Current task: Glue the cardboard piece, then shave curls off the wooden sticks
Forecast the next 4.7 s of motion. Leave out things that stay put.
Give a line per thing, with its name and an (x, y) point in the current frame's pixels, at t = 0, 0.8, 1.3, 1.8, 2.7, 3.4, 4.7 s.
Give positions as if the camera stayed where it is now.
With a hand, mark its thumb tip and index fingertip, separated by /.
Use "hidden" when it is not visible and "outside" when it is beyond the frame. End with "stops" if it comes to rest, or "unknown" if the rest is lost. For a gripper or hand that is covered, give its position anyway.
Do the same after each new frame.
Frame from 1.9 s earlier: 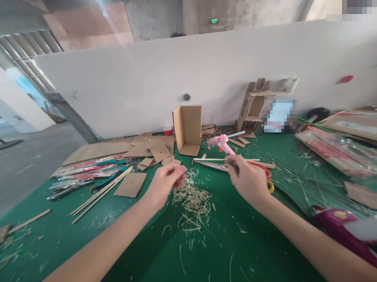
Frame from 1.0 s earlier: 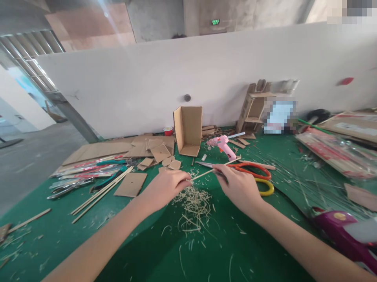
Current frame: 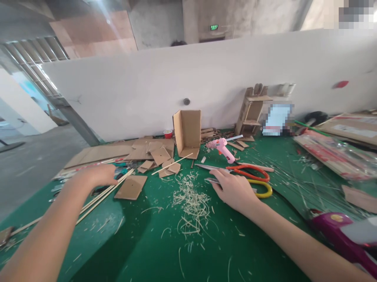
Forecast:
flat wooden stick: (99, 197) (106, 192) (104, 182) (127, 178) (191, 169) (184, 167) (185, 167)
small craft knife: (212, 180) (213, 182) (212, 182) (212, 183) (204, 189) (206, 178) (196, 163)
right hand: (216, 180)/(212, 174) (217, 181)/(213, 175) (216, 182)/(213, 174) (215, 182)/(213, 174) (206, 189)/(205, 187) (213, 180)/(212, 181) (202, 166)/(205, 169)

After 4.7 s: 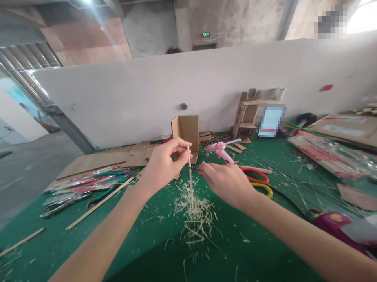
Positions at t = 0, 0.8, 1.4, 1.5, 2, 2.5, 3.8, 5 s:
small craft knife: (197, 169) (193, 182) (194, 197) (194, 185) (193, 180) (194, 185) (195, 194) (192, 174)
right hand: (204, 172)/(206, 175) (203, 188)/(204, 191) (199, 194)/(204, 197) (199, 188)/(204, 190) (204, 185)/(205, 188) (206, 186)/(204, 188) (212, 199)/(205, 198) (202, 178)/(204, 179)

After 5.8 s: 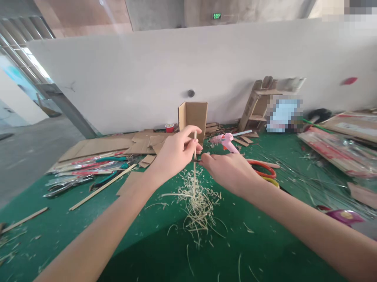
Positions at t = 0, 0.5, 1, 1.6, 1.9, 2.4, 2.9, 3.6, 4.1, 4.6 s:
small craft knife: (199, 161) (200, 196) (200, 166) (200, 173) (199, 176) (200, 164) (200, 174) (200, 159) (197, 183) (197, 187)
right hand: (212, 164)/(211, 165) (215, 199)/(207, 198) (218, 170)/(212, 171) (212, 177)/(213, 179) (218, 180)/(209, 180) (213, 167)/(215, 170) (206, 179)/(211, 182) (209, 161)/(212, 164) (204, 181)/(209, 183) (207, 185)/(208, 188)

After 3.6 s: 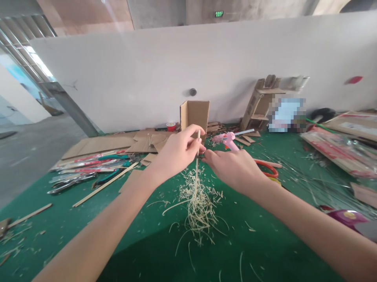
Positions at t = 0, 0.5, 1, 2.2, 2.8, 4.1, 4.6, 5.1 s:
small craft knife: (201, 157) (199, 182) (199, 185) (202, 161) (197, 188) (200, 182) (201, 195) (198, 193)
right hand: (211, 159)/(214, 162) (206, 180)/(210, 182) (208, 184)/(210, 187) (208, 164)/(214, 165) (202, 190)/(207, 191) (209, 184)/(212, 186) (213, 197)/(210, 197) (203, 191)/(208, 192)

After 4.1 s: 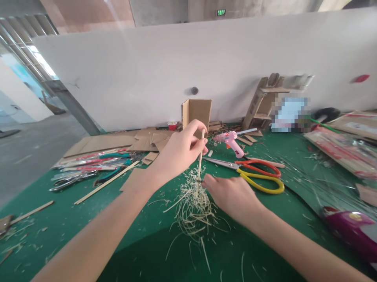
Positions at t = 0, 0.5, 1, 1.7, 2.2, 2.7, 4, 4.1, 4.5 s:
small craft knife: (201, 181) (202, 195) (199, 192) (202, 188) (201, 193) (199, 189) (202, 177) (201, 197) (202, 173)
left hand: (207, 141)/(209, 136) (207, 141)/(208, 137) (206, 142)/(208, 137) (205, 142)/(206, 137) (206, 141)/(205, 137) (206, 142)/(205, 138) (205, 142)/(202, 139) stops
right hand: (210, 183)/(213, 186) (215, 197)/(211, 196) (205, 191)/(210, 192) (208, 187)/(213, 190) (209, 192)/(212, 194) (205, 188)/(211, 190) (207, 183)/(214, 186) (207, 192)/(211, 194) (207, 177)/(216, 180)

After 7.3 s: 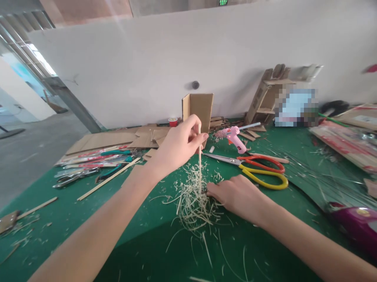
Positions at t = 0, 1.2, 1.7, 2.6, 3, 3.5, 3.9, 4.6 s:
left hand: (206, 136)/(200, 136) (207, 136)/(204, 137) (206, 136)/(205, 136) (208, 135)/(209, 135) stops

